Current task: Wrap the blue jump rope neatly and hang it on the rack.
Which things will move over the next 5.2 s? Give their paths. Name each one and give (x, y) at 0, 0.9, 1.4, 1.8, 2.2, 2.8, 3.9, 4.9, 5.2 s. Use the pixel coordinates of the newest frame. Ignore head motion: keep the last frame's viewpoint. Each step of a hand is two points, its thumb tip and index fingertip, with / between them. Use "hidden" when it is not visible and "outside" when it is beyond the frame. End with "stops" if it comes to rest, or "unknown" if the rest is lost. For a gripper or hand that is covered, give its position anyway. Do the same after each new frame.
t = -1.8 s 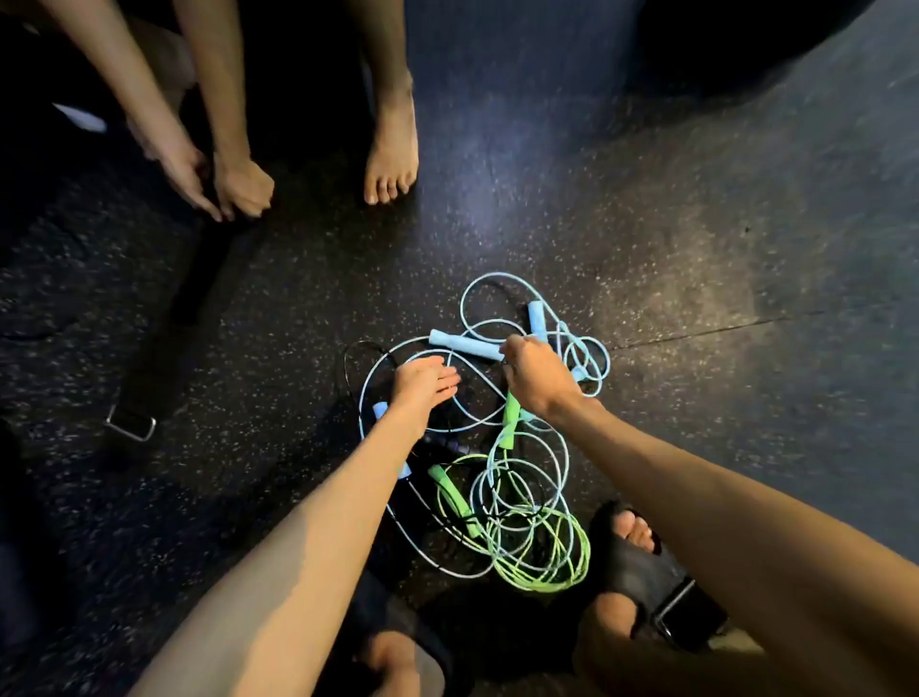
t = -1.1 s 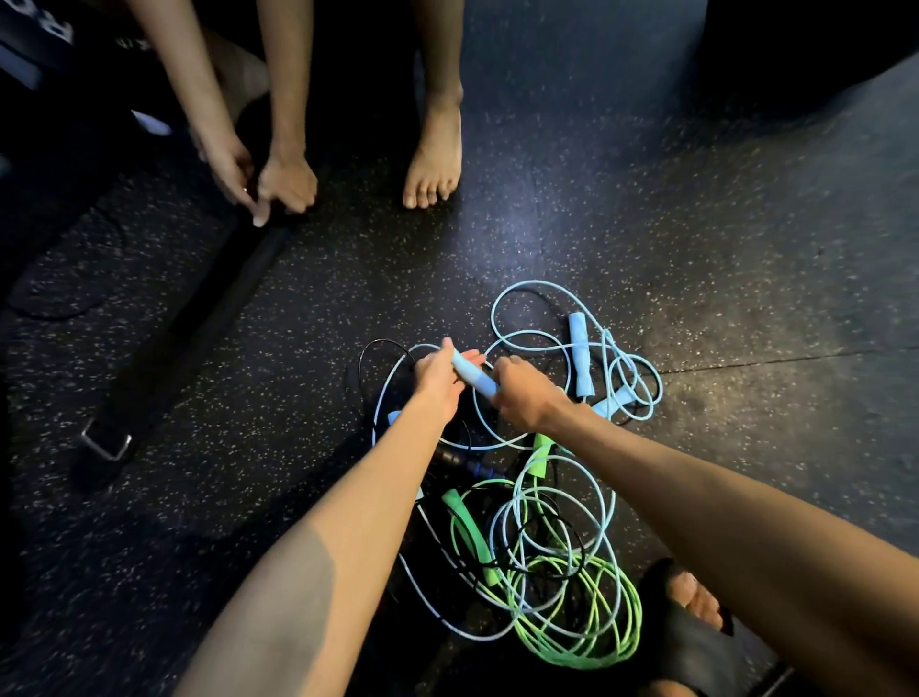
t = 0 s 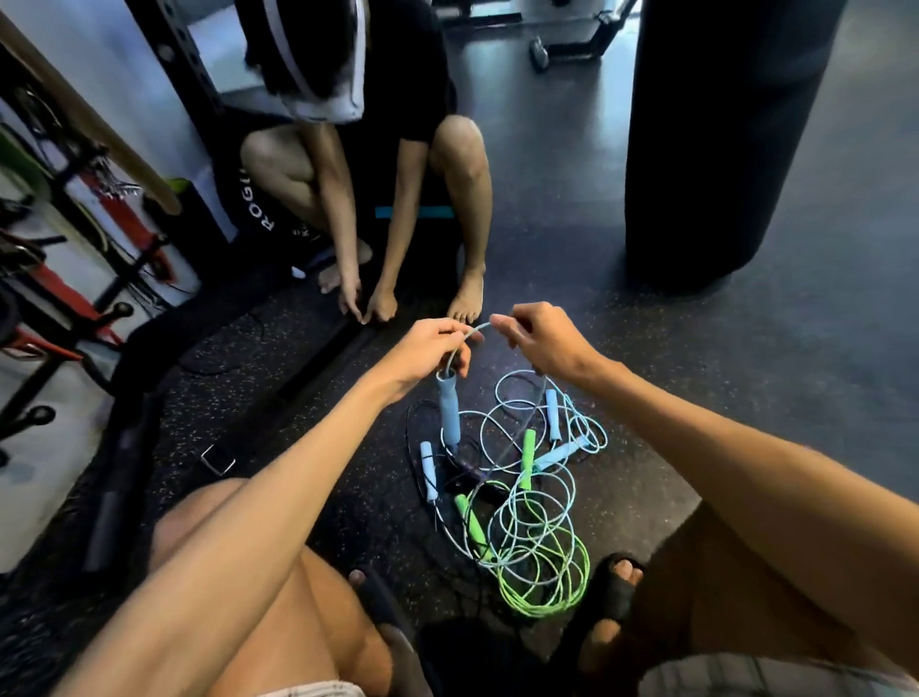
light blue jump rope: (448, 391) (430, 349) (403, 355) (443, 368) (433, 342) (400, 374) (408, 342) (449, 371) (442, 342)
left hand: (462, 335)/(476, 344) (403, 268)/(419, 271) (424, 292)/(438, 307) (461, 297)/(474, 323) (407, 266)/(428, 272) (443, 301)/(455, 328) (399, 270)/(423, 281) (461, 288)/(469, 317) (415, 266)/(439, 280)
right hand: (494, 315)/(518, 345) (467, 396)/(473, 396) (469, 321)/(468, 333) (485, 290)/(490, 300) (466, 392)/(477, 393) (466, 324)/(467, 338) (472, 405)/(483, 403) (489, 299)/(494, 314) (490, 397)/(492, 398)

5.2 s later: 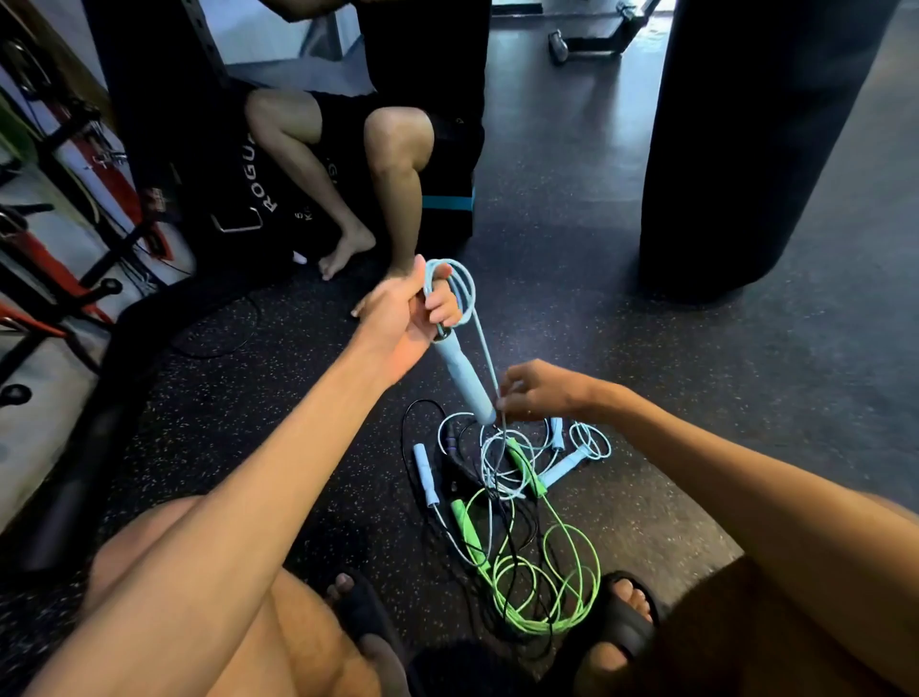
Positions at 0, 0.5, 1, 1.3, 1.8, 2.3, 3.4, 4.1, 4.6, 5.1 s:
light blue jump rope: (451, 345) (412, 346) (434, 388) (469, 377) (446, 353) (428, 349) (440, 338) (449, 386) (420, 339) (458, 368)
left hand: (426, 260)/(452, 277) (409, 266)/(428, 274) (485, 323)/(494, 359) (496, 309)/(489, 344) (431, 266)/(450, 287) (420, 269)/(433, 285) (436, 277)/(450, 289) (495, 357)/(457, 374) (420, 280)/(398, 300) (470, 302)/(441, 327)
right hand: (498, 406)/(500, 407) (483, 383)/(490, 392) (502, 312)/(500, 323) (522, 322)/(509, 314) (503, 384)/(515, 391) (550, 298)/(544, 310) (485, 382)/(489, 396) (516, 392)/(525, 400) (585, 448)/(584, 454) (505, 365)/(506, 329)

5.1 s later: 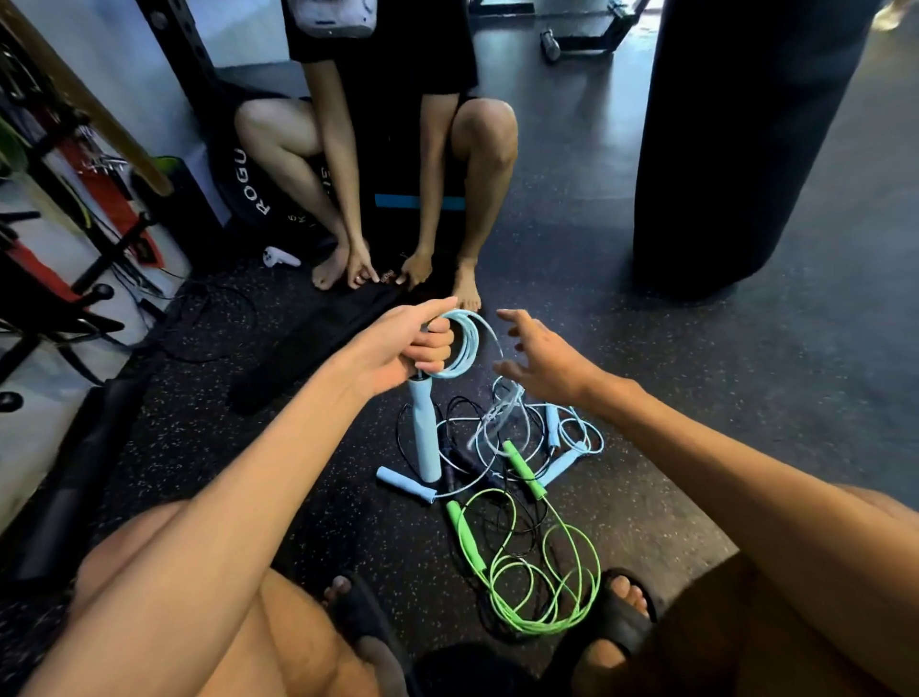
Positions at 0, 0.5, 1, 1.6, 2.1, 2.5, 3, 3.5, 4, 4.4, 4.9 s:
light blue jump rope: (448, 368) (473, 359) (433, 337) (449, 353) (469, 362) (466, 359) (483, 375) (490, 374) (503, 356) (502, 349) (493, 366)
left hand: (459, 301)/(430, 327) (470, 292)/(475, 317) (415, 274)/(431, 281) (467, 309)/(457, 326) (464, 346)/(448, 362) (481, 311)/(484, 377) (500, 312)/(479, 383) (482, 310)/(491, 364) (450, 344)/(457, 334) (464, 302)/(484, 307) (496, 306)/(513, 338)
right hand: (497, 364)/(498, 329) (487, 349)/(502, 375) (490, 394)/(503, 382) (499, 355)/(497, 356) (541, 310)/(547, 311) (516, 311)/(522, 320) (495, 322)/(500, 335) (486, 340)/(499, 351) (527, 305)/(532, 324) (523, 294)/(525, 315) (500, 312)/(509, 317)

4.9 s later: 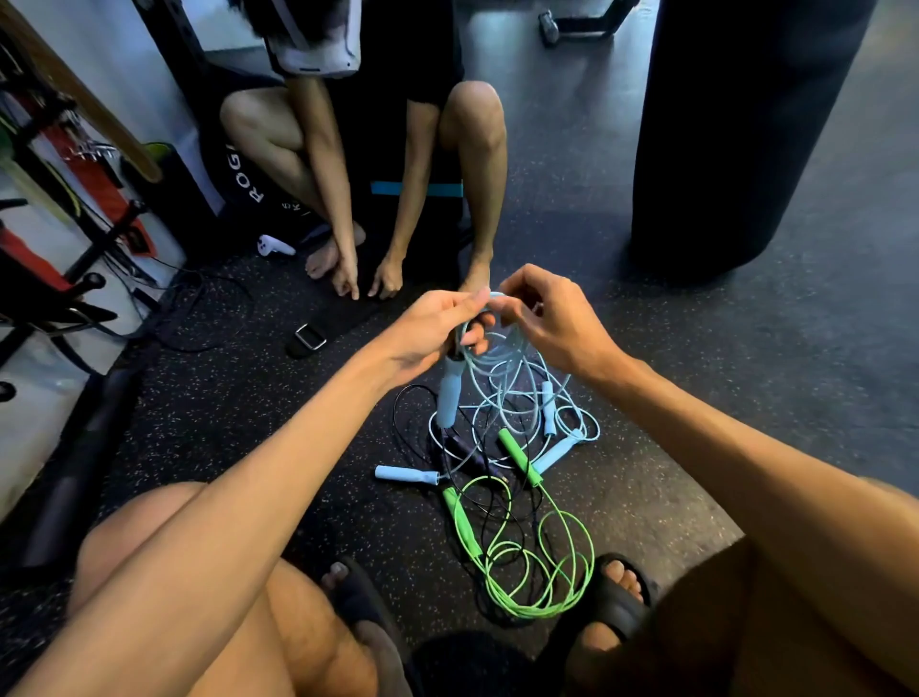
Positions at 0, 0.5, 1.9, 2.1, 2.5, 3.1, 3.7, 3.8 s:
light blue jump rope: (485, 352) (449, 339) (475, 359) (475, 363) (477, 360) (470, 362) (477, 351) (469, 332)
left hand: (489, 291)/(506, 323) (450, 272)/(440, 299) (473, 307)/(483, 336) (472, 305)/(482, 331) (472, 297)/(480, 325) (476, 292)/(475, 322) (468, 292)/(477, 303) (452, 272)/(462, 284)
right hand: (492, 297)/(502, 303) (518, 370)/(522, 373) (493, 343)/(485, 328) (493, 337)/(480, 339) (500, 313)/(479, 335) (492, 320)/(479, 331) (498, 307)/(498, 323) (497, 324)/(501, 343)

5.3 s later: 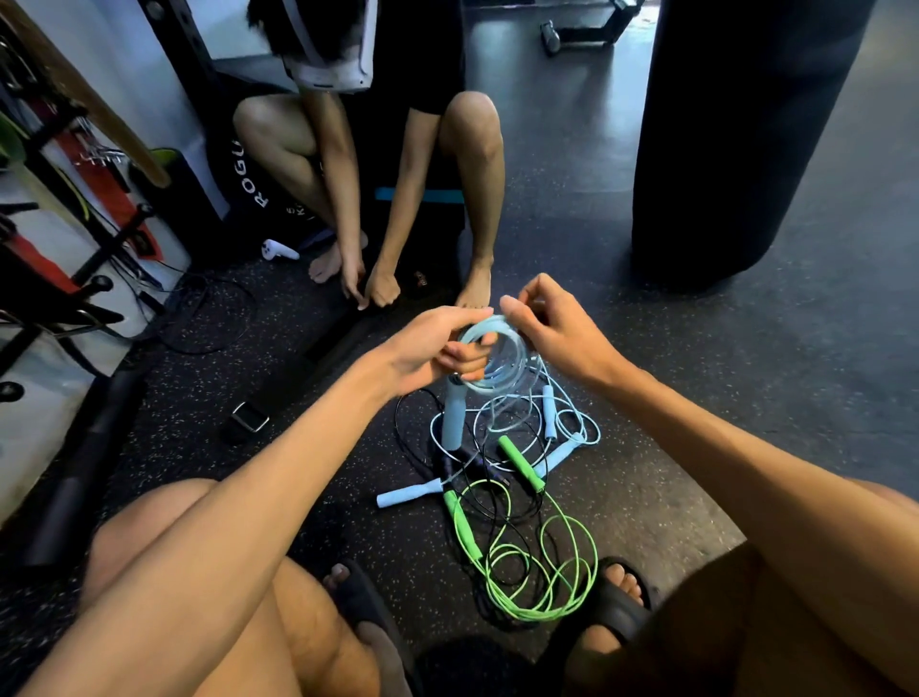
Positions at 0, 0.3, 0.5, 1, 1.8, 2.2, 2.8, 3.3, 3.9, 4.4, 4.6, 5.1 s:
light blue jump rope: (488, 368) (484, 344) (471, 341) (440, 342) (489, 371) (494, 363) (484, 353) (505, 334) (503, 349) (506, 349) (503, 350) (495, 350)
left hand: (493, 306)/(490, 341) (465, 280)/(479, 308) (454, 281)/(460, 303) (437, 292)/(438, 318) (512, 308)/(473, 353) (498, 302)/(484, 354) (463, 304)/(473, 329) (452, 321)/(462, 320) (506, 290)/(507, 334) (534, 333)/(529, 326) (516, 338)/(520, 327) (494, 316)/(496, 307)
right hand: (503, 300)/(519, 316) (503, 316)/(503, 352) (509, 369)/(511, 349) (517, 338)/(512, 340) (514, 308)/(508, 315) (497, 316)/(508, 306) (504, 330)/(506, 332) (531, 294)/(532, 308) (520, 311)/(522, 318) (524, 325)/(533, 305) (525, 327)/(524, 306) (521, 318)/(515, 321)

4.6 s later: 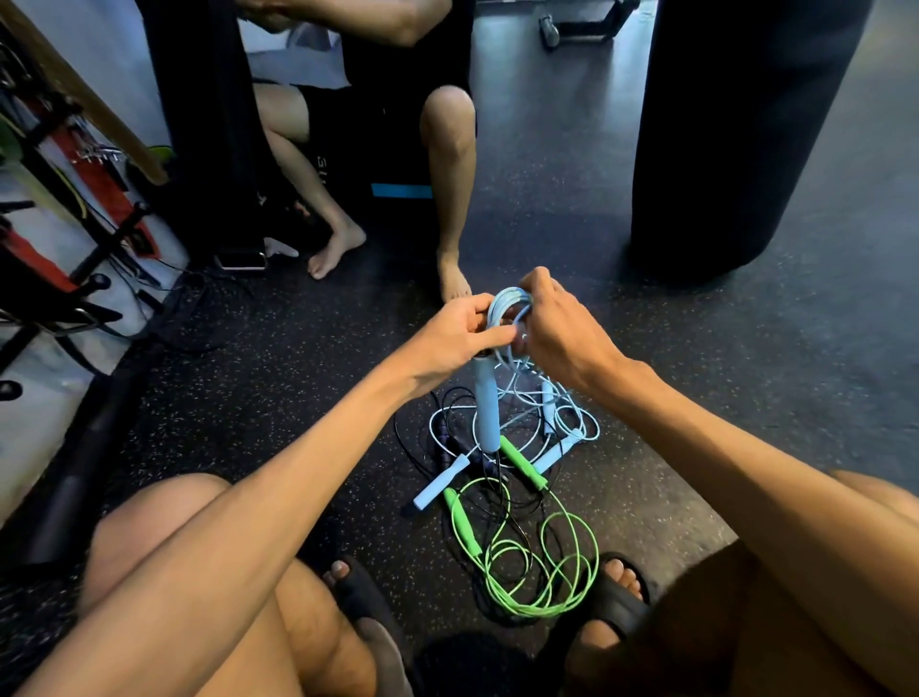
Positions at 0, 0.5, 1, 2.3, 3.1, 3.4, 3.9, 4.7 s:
light blue jump rope: (500, 345) (491, 345) (498, 350) (495, 339) (412, 293) (452, 273) (480, 354) (427, 319)
left hand: (512, 333)/(517, 322) (489, 310)/(492, 302) (497, 312)/(499, 327) (478, 286)/(480, 306) (390, 248)/(412, 263) (459, 281)/(460, 300) (502, 317)/(472, 344) (420, 272)/(415, 299)
right hand: (521, 322)/(521, 301) (517, 313)/(512, 316) (514, 293)/(507, 296) (530, 295)/(513, 305) (502, 365)/(506, 376) (494, 337)/(490, 359) (523, 312)/(513, 322) (552, 291)/(553, 300)

